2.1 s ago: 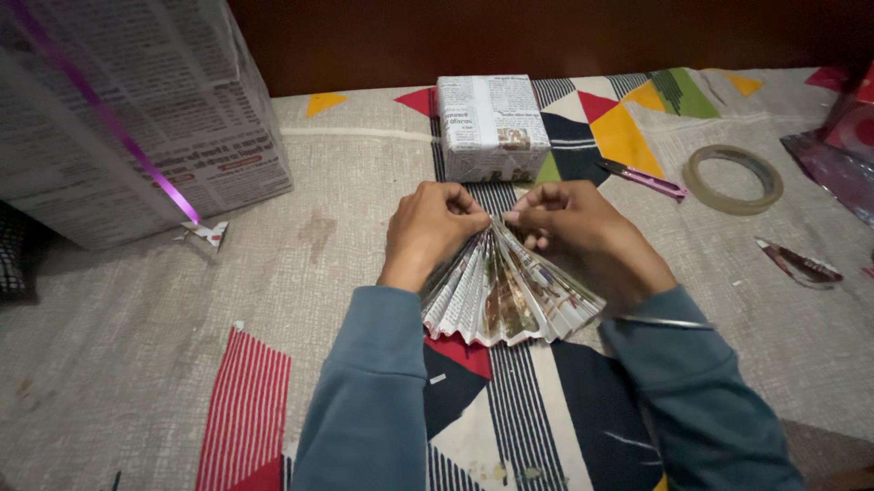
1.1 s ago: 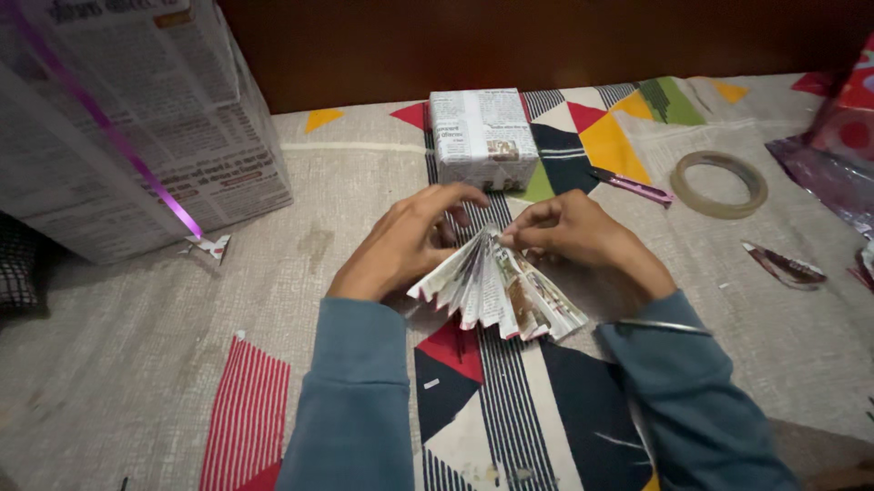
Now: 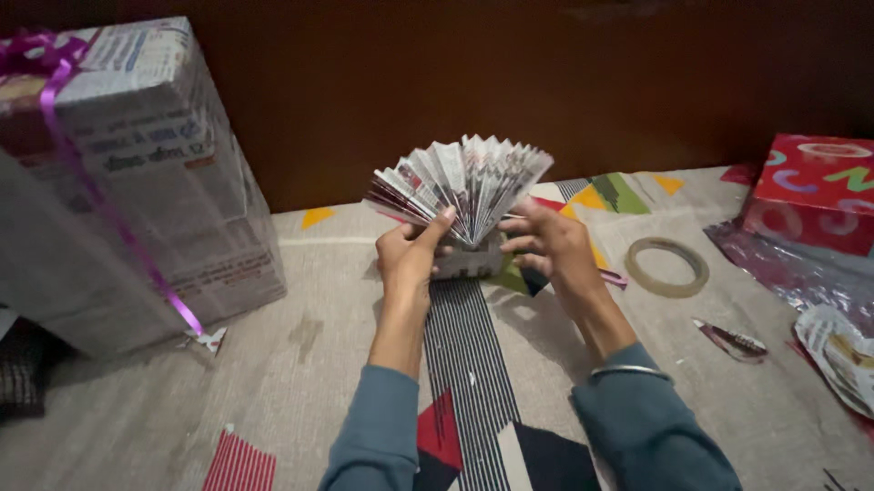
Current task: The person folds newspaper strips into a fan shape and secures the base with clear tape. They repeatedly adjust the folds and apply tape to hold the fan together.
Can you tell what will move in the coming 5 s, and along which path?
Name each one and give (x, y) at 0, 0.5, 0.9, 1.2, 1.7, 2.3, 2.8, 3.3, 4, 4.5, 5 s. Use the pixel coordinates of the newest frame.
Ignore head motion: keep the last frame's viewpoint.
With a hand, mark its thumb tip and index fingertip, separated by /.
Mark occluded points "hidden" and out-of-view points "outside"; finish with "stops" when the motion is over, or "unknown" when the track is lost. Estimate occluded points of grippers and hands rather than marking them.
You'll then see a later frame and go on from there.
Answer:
pleated newspaper fan: (462, 187) (457, 178) (466, 188) (473, 186) (467, 184) (470, 186) (465, 192) (473, 195) (461, 193) (457, 202) (447, 203)
small newspaper-wrapped box: (467, 259) (467, 259) (467, 259) (467, 259) (467, 259) (467, 259) (467, 259) (467, 259) (467, 259) (467, 259) (450, 253)
left hand: (452, 211)/(446, 227) (454, 197)/(447, 216) (432, 218)/(423, 238) (459, 210)/(454, 201) (472, 249)/(481, 221) (481, 238)/(483, 223) (478, 240)/(482, 224) (461, 225)/(467, 210) (465, 258)/(482, 219) (385, 209)/(386, 222) (433, 262)/(419, 270)
right hand: (538, 204)/(511, 216) (489, 191)/(487, 207) (499, 192)/(497, 208) (501, 193)/(496, 207) (491, 199)/(493, 217) (488, 205)/(494, 200) (492, 223)/(494, 235) (509, 219)/(512, 204) (494, 247)/(491, 230) (522, 222)/(517, 221) (488, 232)/(489, 259)

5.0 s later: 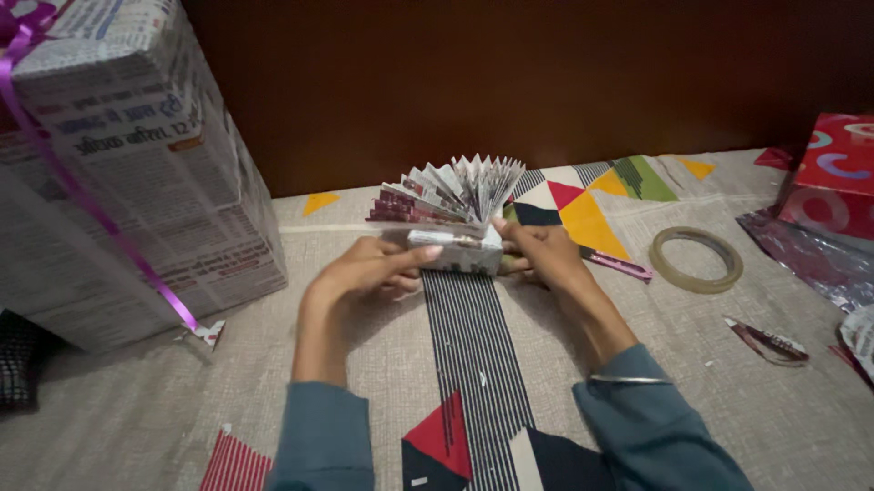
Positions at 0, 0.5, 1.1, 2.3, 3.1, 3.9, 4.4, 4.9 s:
pleated newspaper fan: (453, 192) (485, 164) (492, 152) (472, 166) (473, 166) (474, 162) (491, 154) (493, 168)
small newspaper-wrapped box: (456, 250) (473, 228) (486, 213) (464, 231) (455, 229) (451, 227) (463, 218) (478, 232)
left hand: (439, 257)/(424, 265) (456, 243)/(450, 224) (468, 217)/(460, 202) (493, 213)/(424, 201) (493, 211)/(431, 196) (493, 215)/(423, 199) (501, 217)/(438, 184) (476, 267)/(464, 215)
right hand: (499, 223)/(499, 252) (520, 224)/(519, 195) (532, 209)/(521, 194) (513, 216)/(501, 200) (513, 217)/(501, 204) (513, 217)/(507, 200) (532, 204)/(508, 206) (536, 226)/(529, 208)

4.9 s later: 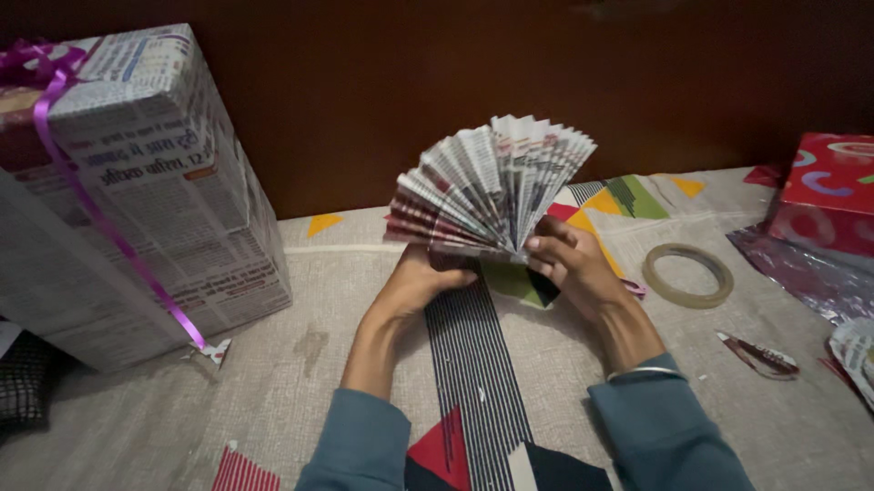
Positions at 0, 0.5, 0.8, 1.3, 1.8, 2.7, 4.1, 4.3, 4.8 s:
pleated newspaper fan: (492, 187) (505, 176) (503, 181) (503, 164) (484, 159) outside outside (64, 19) (75, 85)
small newspaper-wrapped box: (475, 252) (475, 242) (475, 236) (474, 225) (446, 228) (338, 105) outside outside outside
purple ribbon bow: (41, 64) (41, 64) (41, 64) (41, 64) (159, 101) (249, 203) (238, 364) stops
left hand: (476, 282)/(465, 232) (473, 266)/(440, 203) (468, 273)/(445, 208) (387, 274)/(391, 238) (19, 106)/outside (85, 250)/(57, 221) outside outside outside
right hand: (533, 242)/(527, 225) (533, 238)/(527, 215) (536, 246)/(526, 224) (539, 233)/(530, 232) (513, 237)/(506, 242) (427, 106)/(423, 114) (97, 35)/outside (123, 49)/(138, 29) (91, 54)/(117, 3)

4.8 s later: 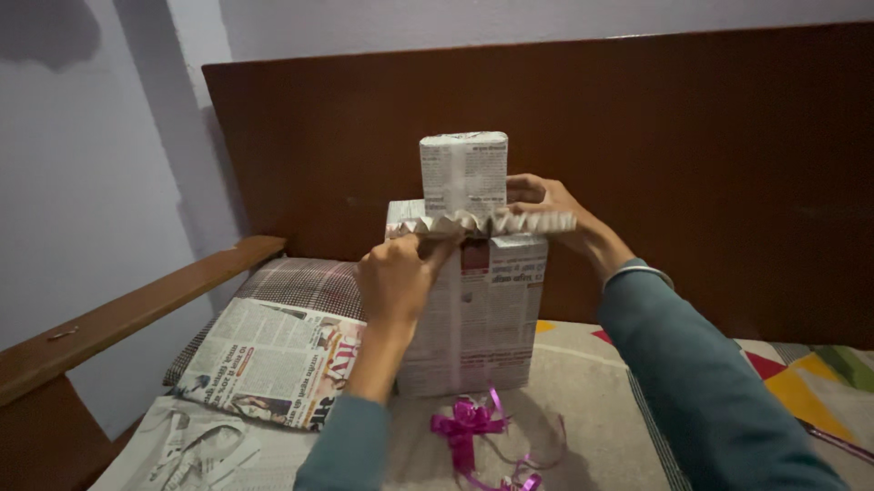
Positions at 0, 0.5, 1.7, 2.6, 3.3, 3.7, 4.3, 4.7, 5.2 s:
pleated newspaper fan: (481, 225) (532, 162) (717, 360) (756, 394) (699, 396) stops
small newspaper-wrapped box: (464, 176) (543, 229) (723, 436) (740, 467) (696, 450) stops
left hand: (459, 242)/(419, 265) (538, 203)/(531, 202) (762, 430)/(779, 408) (782, 439)/(801, 405) outside (868, 459)/outside (863, 451)/outside outside (853, 432)/(869, 405)
right hand: (503, 213)/(503, 185) (580, 210)/(562, 206) (780, 422)/(764, 428) (818, 437)/(815, 452) outside outside outside outside outside

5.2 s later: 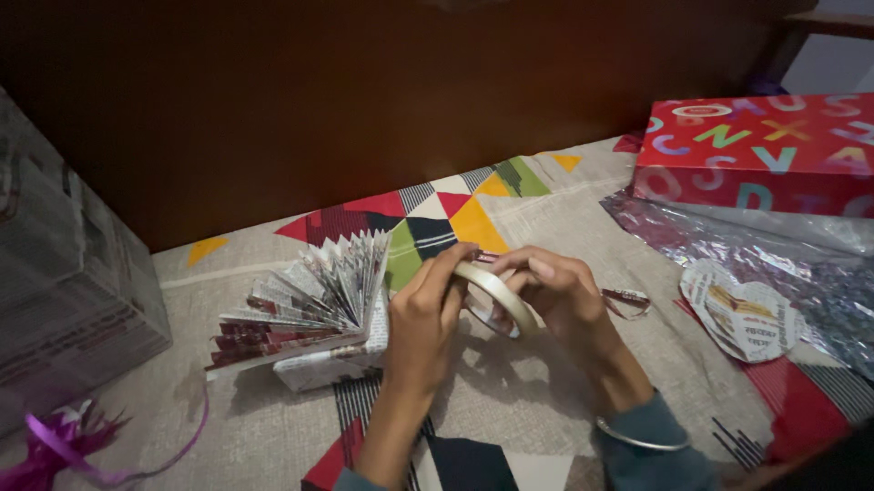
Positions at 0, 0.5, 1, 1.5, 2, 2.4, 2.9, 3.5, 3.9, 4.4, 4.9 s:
roll of clear tape: (494, 299) (465, 261) (444, 271) (459, 273) (452, 288) (461, 290) (480, 294) (463, 298) (452, 297) (465, 316) (478, 310)
left hand: (461, 279)/(469, 243) (459, 274)/(460, 230) (472, 284)/(463, 244) (481, 283)/(473, 254) (491, 285)/(491, 264) (482, 281)/(492, 256) (491, 293)/(499, 268) (479, 284)/(480, 243) (462, 278)/(462, 269) (483, 303)/(484, 275) (487, 306)/(493, 272)
right hand: (543, 263)/(493, 274) (544, 285)/(510, 283) (536, 270)/(510, 273) (546, 273)/(515, 264) (520, 293)/(498, 278) (516, 290)/(497, 279) (511, 293)/(501, 295) (504, 291)/(495, 292) (492, 297)/(476, 292) (497, 310)/(482, 313) (510, 303)/(490, 308)

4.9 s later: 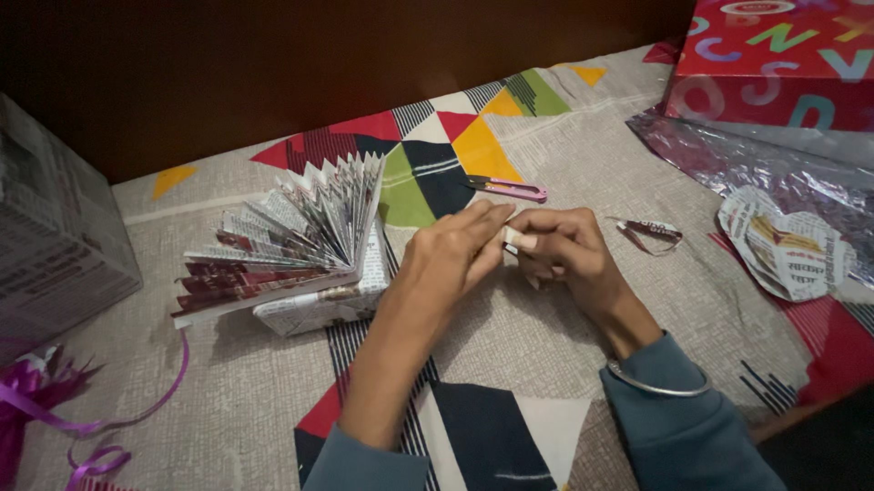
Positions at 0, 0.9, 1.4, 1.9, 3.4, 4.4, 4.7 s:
roll of clear tape: (509, 241) (521, 237) (501, 228) (513, 241) (489, 267) (487, 270) (494, 272)
pink thread snips: (508, 188) (508, 188) (508, 188) (508, 188) (519, 192) (528, 233) (512, 247)
left hand: (502, 242)/(510, 202) (501, 231)/(494, 214) (476, 206)/(464, 203) (496, 233)/(495, 214) (451, 183)/(446, 194) (466, 187)/(460, 193) (476, 184)/(465, 188)
right hand: (528, 239)/(504, 245) (535, 236)/(507, 240) (530, 241)/(497, 241) (519, 240)/(495, 246) (511, 198)/(521, 173) (564, 230)/(531, 199) (552, 241)/(528, 211)

